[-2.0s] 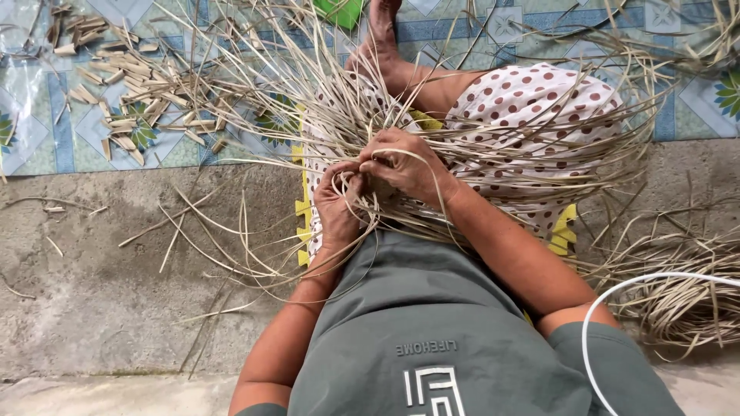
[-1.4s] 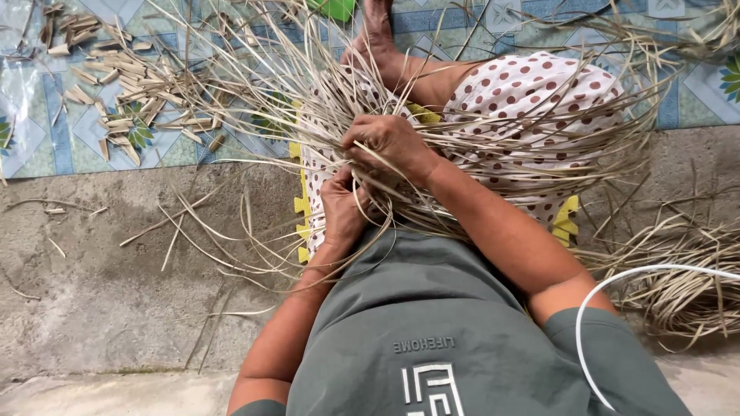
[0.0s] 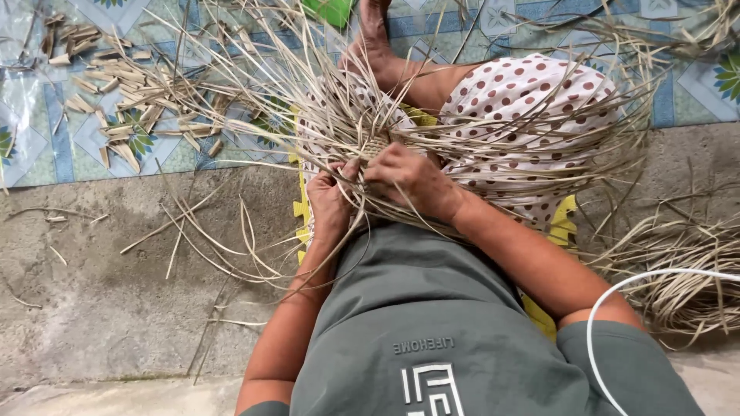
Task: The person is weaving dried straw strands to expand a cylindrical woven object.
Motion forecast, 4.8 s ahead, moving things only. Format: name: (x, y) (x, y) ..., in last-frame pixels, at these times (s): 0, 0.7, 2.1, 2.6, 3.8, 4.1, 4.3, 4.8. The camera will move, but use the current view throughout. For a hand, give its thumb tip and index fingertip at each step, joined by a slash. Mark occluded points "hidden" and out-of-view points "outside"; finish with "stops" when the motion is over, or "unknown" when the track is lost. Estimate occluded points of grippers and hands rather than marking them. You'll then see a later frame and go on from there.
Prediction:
woven straw cylinder with long loose strands: (379, 164) (388, 159) (390, 150) (389, 144) (384, 156) (385, 159) (385, 158) (388, 147)
left hand: (353, 163)/(350, 167) (282, 124)/(275, 124) (343, 171)/(346, 144) (343, 161)/(341, 124) (370, 156)/(367, 156) (371, 157)/(372, 155) (371, 157)/(372, 153) (369, 160)/(356, 150)
right hand: (370, 184)/(365, 175) (439, 238)/(431, 234) (388, 198)/(394, 197) (388, 195)/(396, 195) (368, 152)/(355, 141) (362, 154)/(355, 144) (367, 148)/(362, 140) (332, 200)/(325, 196)

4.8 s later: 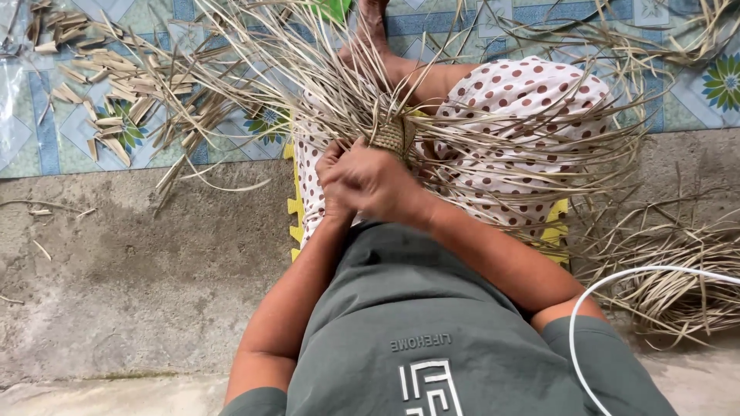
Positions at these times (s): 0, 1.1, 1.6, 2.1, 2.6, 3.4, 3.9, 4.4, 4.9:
woven straw cylinder with long loose strands: (388, 143) (387, 152) (384, 152) (382, 158) (380, 163) (382, 158) (381, 160) (381, 159) (374, 164)
left hand: (368, 156)/(355, 145) (353, 159)/(356, 164) (351, 170)/(356, 170) (356, 170)/(358, 171) (349, 172)/(359, 169) (361, 164)/(362, 163) (356, 158)/(358, 157) (355, 162)/(362, 165) (356, 162)/(352, 155)
right hand: (332, 194)/(325, 191) (389, 178)/(391, 145) (380, 174)/(364, 158) (364, 160)/(355, 138) (352, 157)/(350, 154) (361, 172)/(353, 173) (349, 154)/(350, 150) (359, 158)/(352, 157) (347, 145)/(352, 147)

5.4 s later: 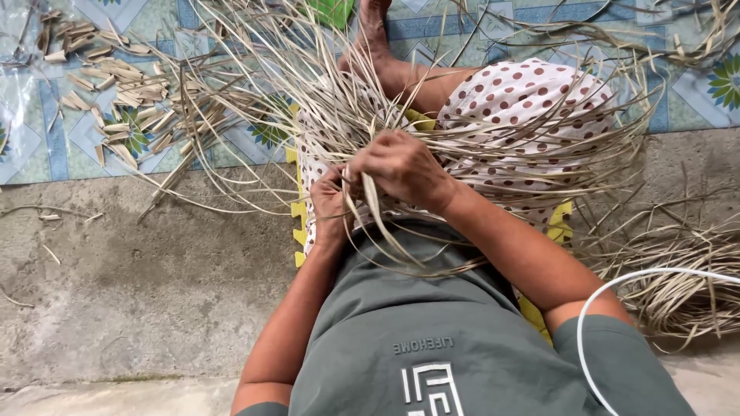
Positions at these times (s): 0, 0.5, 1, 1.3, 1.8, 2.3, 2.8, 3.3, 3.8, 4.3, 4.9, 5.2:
woven straw cylinder with long loose strands: (379, 165) (377, 167) (378, 164) (384, 158) (384, 164) (386, 168) (388, 168) (389, 168) (389, 165) (375, 150) (358, 146) (385, 139)
left hand: (363, 171)/(363, 169) (360, 169)/(353, 164) (364, 169)/(368, 175) (363, 164)/(364, 169) (372, 169)/(367, 170) (369, 169)/(363, 166) (369, 171)/(366, 170) (357, 164)/(360, 164) (376, 179)/(359, 166) (285, 105)/(278, 111) (133, 102)/(135, 113) (191, 139)/(218, 136)
right hand: (361, 167)/(352, 168) (347, 156)/(350, 151) (350, 153)/(353, 154) (383, 195)/(376, 199) (338, 141)/(331, 133) (372, 166)/(368, 163) (372, 159)/(369, 158) (374, 203)/(351, 172) (363, 234)/(357, 201) (419, 225)/(410, 232) (535, 245)/(522, 242) (622, 238)/(655, 245)

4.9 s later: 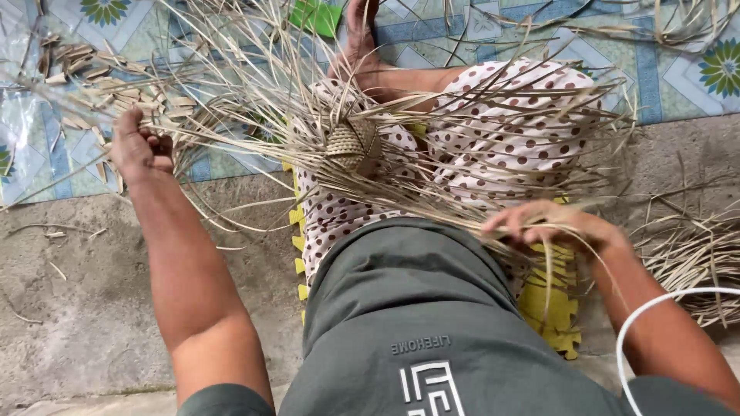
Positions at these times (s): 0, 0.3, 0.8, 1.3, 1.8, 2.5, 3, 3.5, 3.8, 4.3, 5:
woven straw cylinder with long loose strands: (353, 146) (384, 140) (384, 135) (384, 151) (383, 146) (384, 158) (387, 156) (384, 147) (387, 147) (390, 149) (385, 154)
left hand: (133, 109)/(135, 120) (188, 143)/(216, 140) (353, 198)/(329, 147) (343, 125)/(320, 65) (362, 161)/(359, 158) (370, 156)/(365, 149) (370, 154)/(372, 167) (368, 159)/(369, 172) (380, 161)/(378, 167) (380, 159)/(378, 162) (356, 154)/(352, 170)
right hand: (531, 240)/(519, 237) (626, 233)/(659, 239) (424, 190)/(432, 169) (386, 188)/(394, 200) (380, 192)/(389, 189) (370, 151)/(365, 144) (363, 159)/(360, 159) (308, 194)/(308, 193) (268, 221)/(266, 222) (248, 251)/(248, 253) (398, 171)/(406, 149)

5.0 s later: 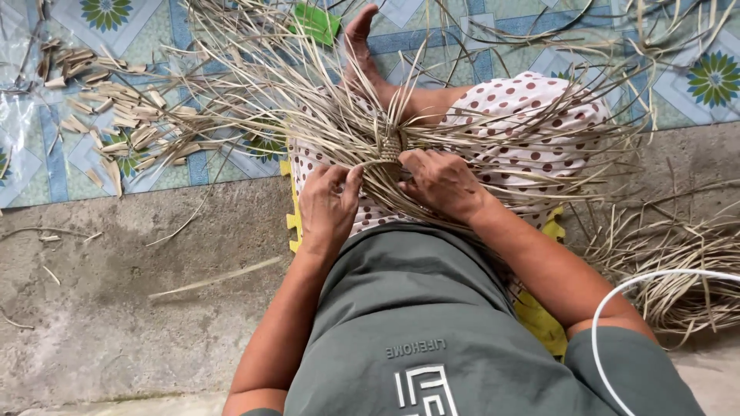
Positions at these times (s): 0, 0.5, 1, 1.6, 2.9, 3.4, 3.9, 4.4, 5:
woven straw cylinder with long loose strands: (385, 164) (387, 165) (384, 170) (384, 170) (383, 171) (385, 173) (380, 174) (387, 179) (383, 180)
left hand: (357, 166)/(353, 180) (360, 177)/(363, 180) (357, 181)/(363, 179) (361, 184)/(366, 180) (357, 180)/(361, 178) (359, 179)/(365, 176) (357, 175)/(364, 172) (366, 177)/(376, 179) (363, 178)/(363, 172)
right hand: (397, 181)/(404, 159) (392, 193)/(384, 161) (360, 170)/(358, 167) (373, 178)/(358, 170) (373, 172)/(361, 156) (356, 172)/(366, 165) (358, 161)/(354, 159) (375, 181)/(366, 182) (355, 167)/(354, 165)

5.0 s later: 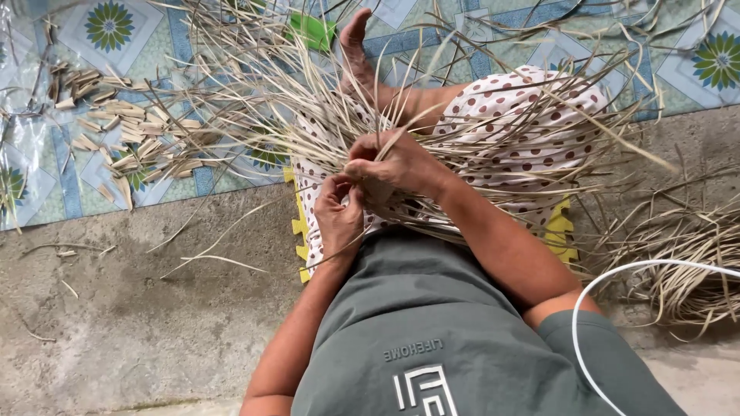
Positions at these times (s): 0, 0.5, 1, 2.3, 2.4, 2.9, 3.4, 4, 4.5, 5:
left hand: (360, 183)/(360, 177) (360, 183)/(361, 186) (369, 183)/(373, 180) (374, 182)/(377, 190) (373, 183)/(376, 189) (369, 186)/(360, 181) (370, 184)/(367, 190) (379, 185)/(376, 191) (377, 183)/(373, 187) (379, 180)/(376, 180)
right hand: (350, 174)/(349, 171) (379, 194)/(369, 196) (350, 167)/(343, 167) (368, 170)/(367, 174) (361, 171)/(363, 174) (368, 173)/(364, 172) (383, 203)/(374, 204) (349, 165)/(327, 145) (367, 164)/(358, 162) (374, 168)/(370, 171)

